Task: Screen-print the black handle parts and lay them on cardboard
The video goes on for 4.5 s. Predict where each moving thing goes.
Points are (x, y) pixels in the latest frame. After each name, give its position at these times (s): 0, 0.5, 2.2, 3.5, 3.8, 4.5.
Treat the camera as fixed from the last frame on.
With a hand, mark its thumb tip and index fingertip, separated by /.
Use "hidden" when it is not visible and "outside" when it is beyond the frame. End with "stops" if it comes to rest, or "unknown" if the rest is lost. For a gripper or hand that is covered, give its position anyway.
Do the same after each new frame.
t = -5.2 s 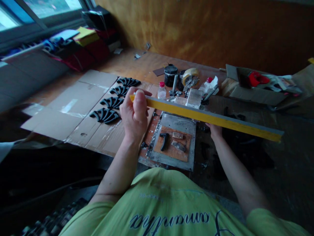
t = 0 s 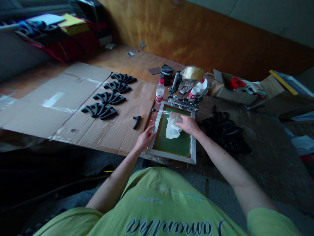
screen printing frame with yellow edge: (174, 132) (173, 132) (207, 91) (207, 91) (207, 91) (180, 130)
ink-covered squeegee: (177, 119) (176, 120) hidden hidden hidden (183, 111)
black handle part: hidden hidden (175, 132) (131, 119) stops
black handle part: hidden hidden hidden (211, 131) (174, 132) hidden
left hand: (155, 133)/(154, 127) (155, 134)/(153, 128) (161, 95)/(165, 98) (135, 121)/(129, 125) (149, 90)/(152, 97) (152, 117)/(158, 122)
right hand: (177, 124)/(179, 120) (176, 126)/(176, 125) (179, 134)/(182, 134) (212, 133)/(217, 132) (178, 134)/(180, 135) (201, 126)/(198, 126)

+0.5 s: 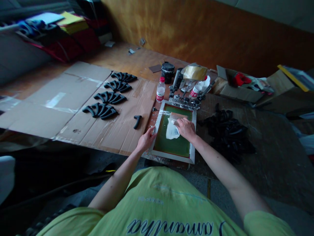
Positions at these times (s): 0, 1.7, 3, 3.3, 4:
screen printing frame with yellow edge: (174, 132) (210, 91) (210, 91) (210, 91) (181, 130)
ink-covered squeegee: (177, 119) hidden hidden hidden (184, 110)
black handle part: hidden (176, 132) (132, 119) stops
black handle part: hidden hidden (213, 130) (175, 132) hidden
left hand: (155, 134)/(154, 127) (160, 96)/(165, 98) (136, 121)/(130, 124) (149, 90)/(152, 96) (152, 118)/(159, 122)
right hand: (177, 126)/(177, 125) (180, 134)/(183, 134) (215, 133)/(219, 132) (179, 134)/(181, 134) (203, 126)/(199, 126)

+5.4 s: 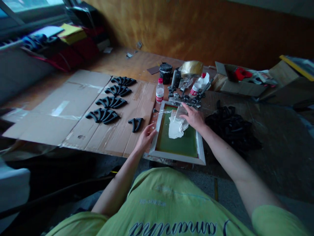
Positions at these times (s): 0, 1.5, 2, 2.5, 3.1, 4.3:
screen printing frame with yellow edge: (178, 132) (210, 89) (210, 89) (185, 128) (176, 131) (204, 88)
ink-covered squeegee: (182, 113) hidden hidden (184, 105) (179, 121) hidden
right hand: (182, 115)/(183, 104) (217, 137)/(217, 138) (182, 134)/(177, 130) (201, 122)/(199, 120) (181, 134)/(179, 135) (182, 133)/(186, 133)

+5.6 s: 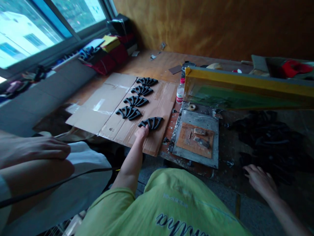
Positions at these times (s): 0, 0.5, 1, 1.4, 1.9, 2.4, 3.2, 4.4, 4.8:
screen printing frame with yellow edge: (240, 91) (240, 91) (240, 91) (217, 121) (196, 135) (197, 134) (218, 122) (234, 92) (234, 92)
ink-covered squeegee: hidden hidden hidden (215, 101) (204, 123) (205, 125) (220, 100) stops
black handle part: (246, 170) (210, 135) (197, 135) (202, 137) hidden hidden (201, 137) hidden (139, 127)
black handle part: hidden hidden hidden hidden hidden hidden hidden (236, 166) (237, 154)
left hand: (149, 124)/(146, 129) (161, 111)/(159, 116) (173, 85)/(178, 89) (176, 102)/(183, 109) (177, 135)/(174, 128) (177, 135)/(175, 129) (175, 101)/(184, 107) unknown
right hand: (250, 174)/(242, 169) (211, 135)/(214, 131) (193, 140)/(192, 132) (211, 140)/(206, 137) (200, 126)/(202, 122) (201, 138)/(200, 139) (225, 123)/(225, 124) (244, 165)/(235, 160) (232, 148)/(230, 144)

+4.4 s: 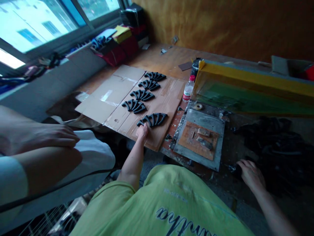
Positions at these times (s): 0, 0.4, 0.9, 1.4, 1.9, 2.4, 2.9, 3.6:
screen printing frame with yellow edge: (250, 90) (250, 90) (250, 90) (250, 90) (250, 90) (250, 90) (250, 90) (230, 114)
black handle part: (163, 118) (163, 118) (163, 117) (158, 119) (138, 120) (134, 120) (134, 118) (137, 124)
black handle part: (158, 118) (158, 118) (159, 117) (153, 118) (134, 118) (130, 118) (131, 116) (132, 122)
black handle part: (153, 119) (153, 119) (153, 117) (148, 116) (129, 115) (126, 115) (128, 113) (127, 120)
black handle part: (148, 120) (148, 120) (148, 118) (142, 115) (123, 114) (120, 113) (120, 115) (123, 120)
black handle part: hidden (142, 121) (142, 122) (136, 118) (117, 116) (114, 115) (115, 114) (117, 121)
black handle part: (236, 170) (240, 159) (211, 137) (200, 135) (198, 132) (198, 133) (197, 132) (206, 139)
right hand: (245, 170)/(236, 165) (235, 152)/(233, 148) (214, 142)/(212, 138) (206, 139)/(206, 135) (205, 140)/(206, 135) (205, 140)/(206, 135) (195, 140)/(194, 130) (240, 133)/(239, 129)

